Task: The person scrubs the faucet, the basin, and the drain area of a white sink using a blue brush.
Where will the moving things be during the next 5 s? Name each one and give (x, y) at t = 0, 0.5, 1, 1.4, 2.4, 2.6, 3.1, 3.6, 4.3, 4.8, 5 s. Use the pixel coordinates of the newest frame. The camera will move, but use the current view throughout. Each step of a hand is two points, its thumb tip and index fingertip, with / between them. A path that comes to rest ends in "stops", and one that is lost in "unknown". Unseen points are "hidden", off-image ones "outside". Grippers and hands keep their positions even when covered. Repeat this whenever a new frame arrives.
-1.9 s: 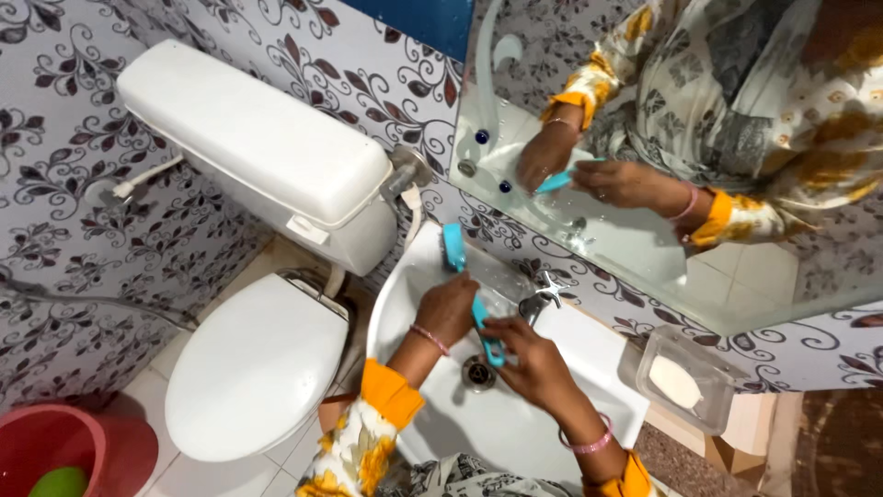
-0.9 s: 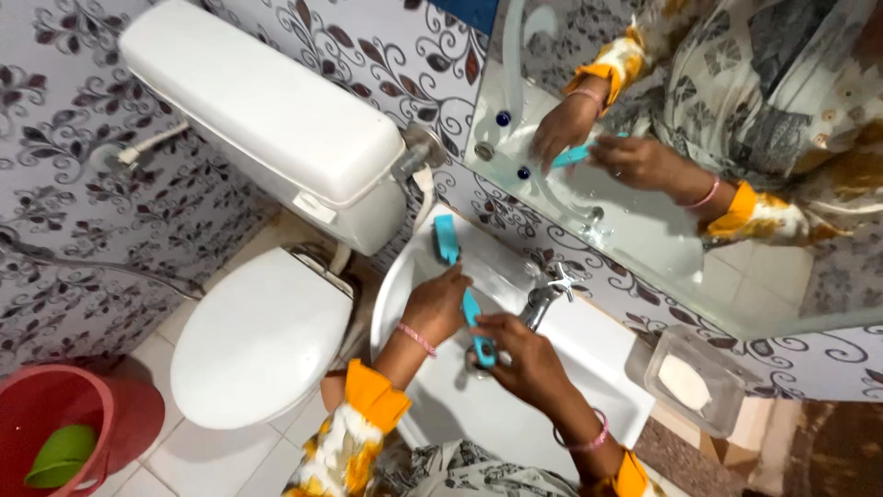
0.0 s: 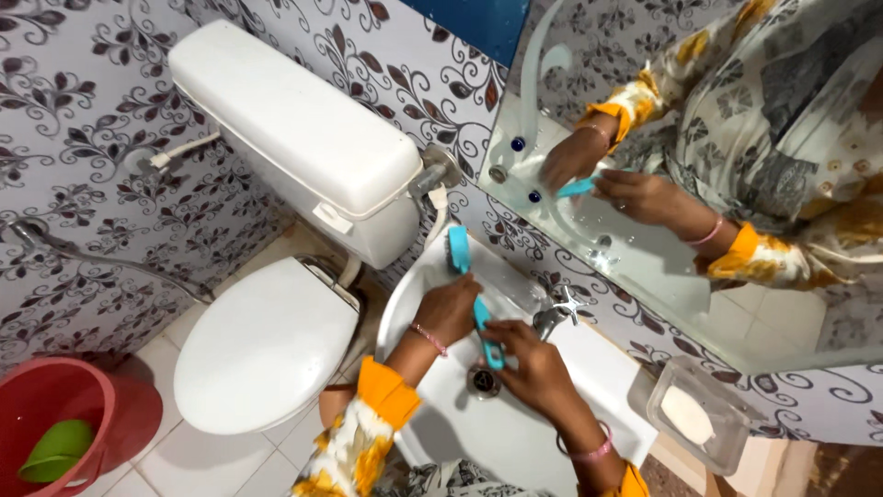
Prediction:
blue long-handled scrub brush: (476, 300) (488, 287) (507, 316) (531, 363) (539, 344) (523, 358) (452, 273) (535, 356) (522, 322) (490, 293) (474, 272)
left hand: (465, 306)/(478, 287) (484, 299)/(491, 281) (509, 330)/(516, 307) (521, 371)/(521, 347) (532, 360)/(532, 340) (519, 382)/(524, 348) (456, 294)/(457, 265) (537, 384)/(535, 353) (512, 346)/(525, 315) (489, 315)/(495, 287) (467, 293)/(475, 264)
right hand: (492, 365)/(483, 329) (495, 348)/(498, 318) (512, 382)/(514, 350) (532, 437)/(530, 399) (526, 417)/(535, 381) (516, 426)/(522, 393) (453, 339)/(454, 308) (526, 432)/(537, 394) (517, 398)/(525, 359) (483, 362)/(483, 335) (474, 342)/(480, 311)

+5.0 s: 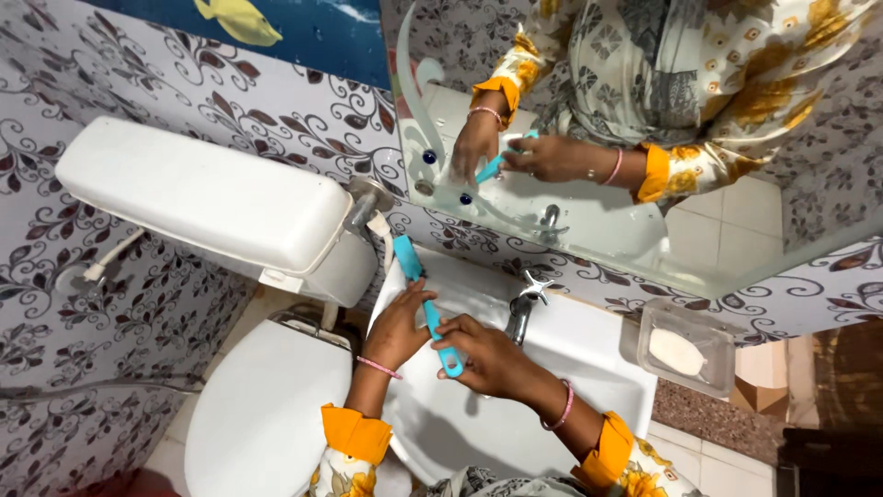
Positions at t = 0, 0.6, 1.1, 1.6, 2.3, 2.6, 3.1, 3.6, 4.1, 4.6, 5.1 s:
blue long-handled scrub brush: (428, 306) (498, 357) (430, 330) (506, 413) (584, 387) (606, 375) (656, 419) (644, 410) (614, 388) (665, 418) (583, 373)
left hand: (431, 326)/(430, 294) (501, 377)/(507, 349) (435, 345)/(432, 317) (508, 427)/(508, 400) (570, 385)/(581, 374) (587, 397)/(601, 376) (632, 430)/(654, 417) (610, 415)/(632, 405) (588, 400)/(606, 371) (646, 413)/(658, 404) (564, 390)/(574, 370)
right hand: (444, 379)/(439, 348) (497, 438)/(498, 407) (443, 415)/(437, 381) outside/(516, 472) (592, 466)/(592, 437) (617, 459)/(615, 429) outside/(656, 472) outside/(657, 462) (622, 472)/(621, 436) (673, 496)/(679, 464) (585, 452)/(589, 418)

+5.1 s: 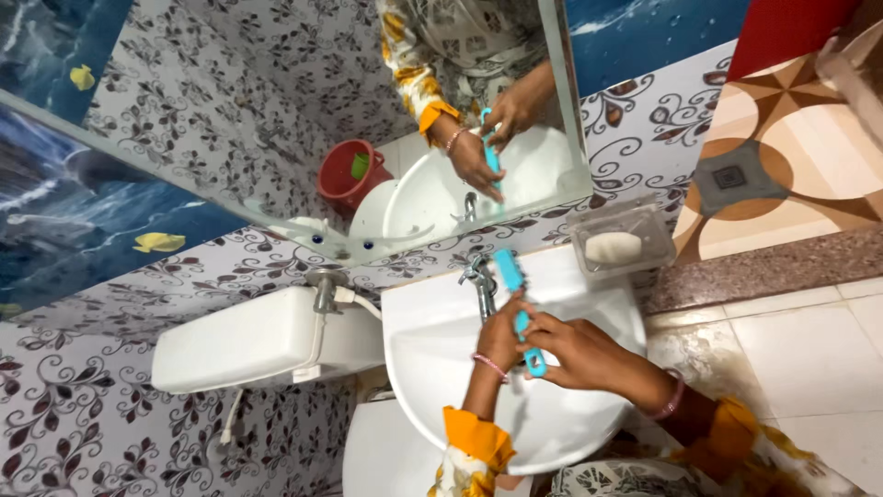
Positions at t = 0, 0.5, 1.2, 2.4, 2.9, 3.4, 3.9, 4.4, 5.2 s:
blue long-handled scrub brush: (520, 315) (631, 322) (540, 311) (562, 296) (541, 274) (495, 274) (506, 270) (522, 271) (497, 275)
left hand: (532, 335)/(528, 314) (642, 333)/(645, 318) (559, 332)/(551, 307) (571, 306)/(563, 286) (496, 327)/(478, 310) (488, 332)/(479, 311) stops
right hand: (534, 379)/(525, 349) (640, 391)/(634, 353) (556, 371)/(546, 344) (605, 345)/(589, 323) (581, 282)/(573, 265) (537, 270)/(529, 254) (551, 266)/(540, 248) (573, 263)/(557, 247) (545, 270)/(532, 254)

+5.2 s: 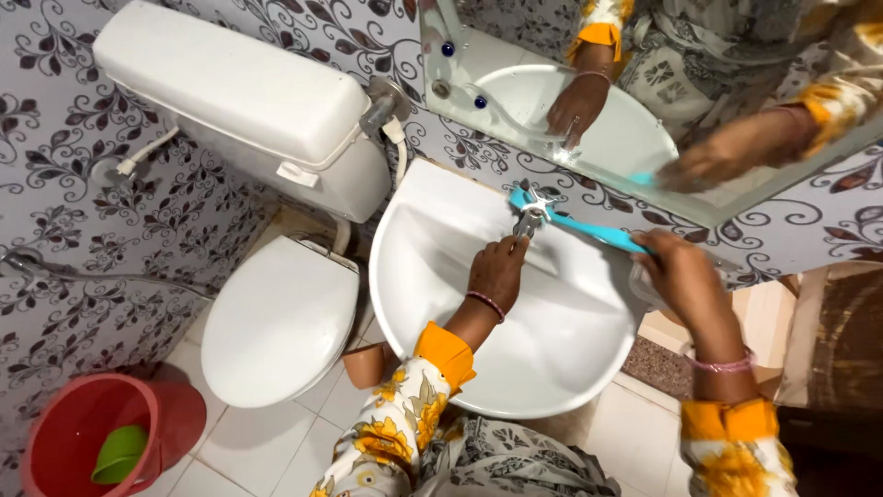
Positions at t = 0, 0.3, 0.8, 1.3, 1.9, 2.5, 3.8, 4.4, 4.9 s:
blue long-handled scrub brush: (584, 228) (621, 249) (636, 322) (601, 323) (566, 309) (472, 323) (489, 297) (503, 347) (513, 333)
left hand: (518, 260)/(525, 240) (519, 253)/(529, 235) (530, 257)/(534, 234) (490, 261)/(495, 238) (426, 248)/(431, 231) (464, 338)/(483, 311) (486, 320)/(493, 316) (506, 373)/(508, 364) (519, 375)/(526, 343)
right hand: (638, 258)/(637, 237) (683, 288)/(680, 265) (695, 375)/(705, 358) (649, 374)/(646, 360) (617, 345)/(612, 332) (500, 355)/(504, 336) (485, 321)/(496, 314) (509, 376)/(519, 364) (507, 365)/(514, 347)

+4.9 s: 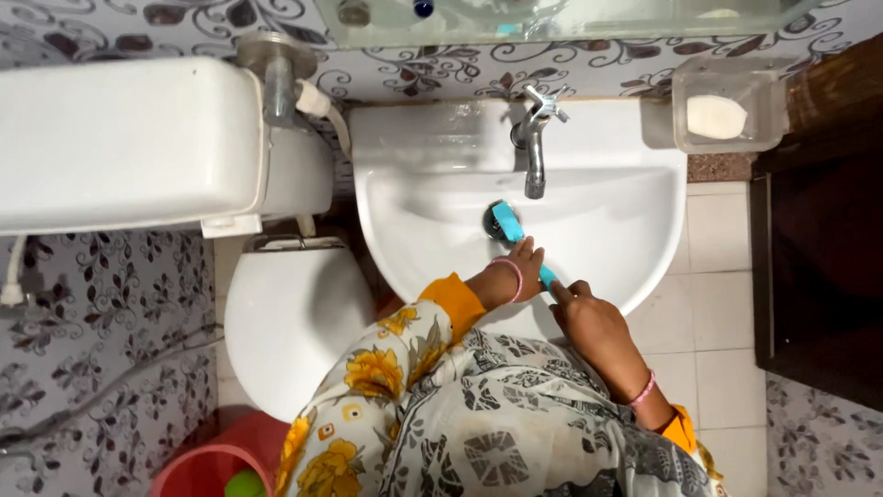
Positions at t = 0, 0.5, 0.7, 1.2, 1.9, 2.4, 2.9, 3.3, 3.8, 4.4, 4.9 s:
blue long-handled scrub brush: (533, 258) (561, 254) (597, 289) (591, 266) (590, 315) (475, 258) (528, 316) (526, 315) (512, 298) (460, 275) (464, 261)
left hand: (549, 286)/(540, 249) (571, 278)/(574, 236) (601, 311)/(603, 265) (601, 272)/(582, 237) (591, 327)/(568, 305) (472, 275)/(468, 246) (545, 327)/(529, 303) (539, 325)/(523, 299) (524, 306)/(511, 283) (465, 284)/(455, 266) (463, 267)/(459, 260)
right hand: (557, 311)/(553, 287) (587, 313)/(585, 289) (626, 352)/(622, 323) (634, 311)/(631, 290) (647, 360)/(634, 329) (512, 316)/(505, 283) (563, 368)/(546, 335) (558, 362)/(539, 324) (543, 346)/(526, 309) (503, 333)/(488, 298) (503, 311)/(491, 280)

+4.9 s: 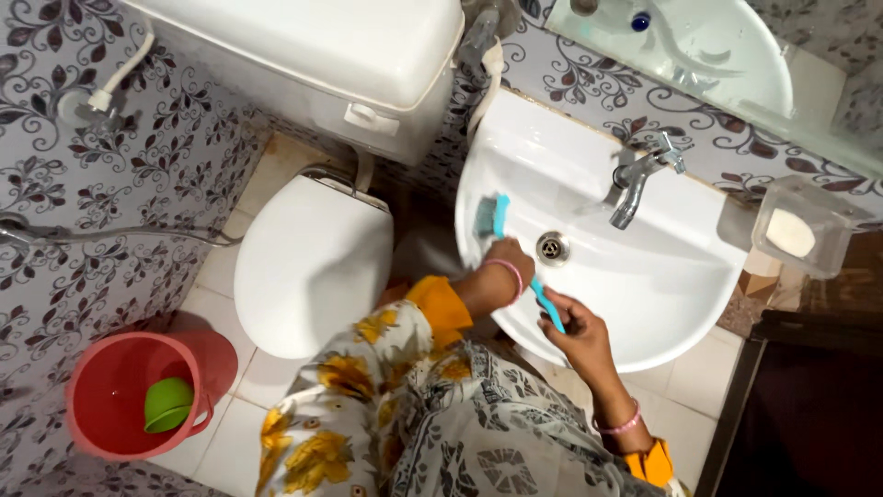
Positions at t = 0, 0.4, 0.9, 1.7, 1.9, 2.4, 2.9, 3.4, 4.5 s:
blue long-handled scrub brush: (527, 268) (529, 279) (517, 266) (518, 245) (544, 274) (509, 251) (568, 309) (514, 273) (547, 328)
left hand: (518, 275)/(516, 269) (517, 284)/(517, 275) (509, 263)/(504, 255) (507, 248)/(504, 229) (533, 281)/(534, 270) (501, 250)/(504, 228) (560, 316)/(559, 313) (497, 279)/(493, 267) (522, 344)/(527, 335)
right hand: (547, 324)/(549, 292) (541, 334)/(545, 299) (523, 326)/(524, 293) (533, 313)/(533, 280) (548, 327)/(549, 297) (516, 313)/(517, 284) (580, 355)/(581, 328) (536, 338)/(536, 306) (577, 377)/(572, 344)

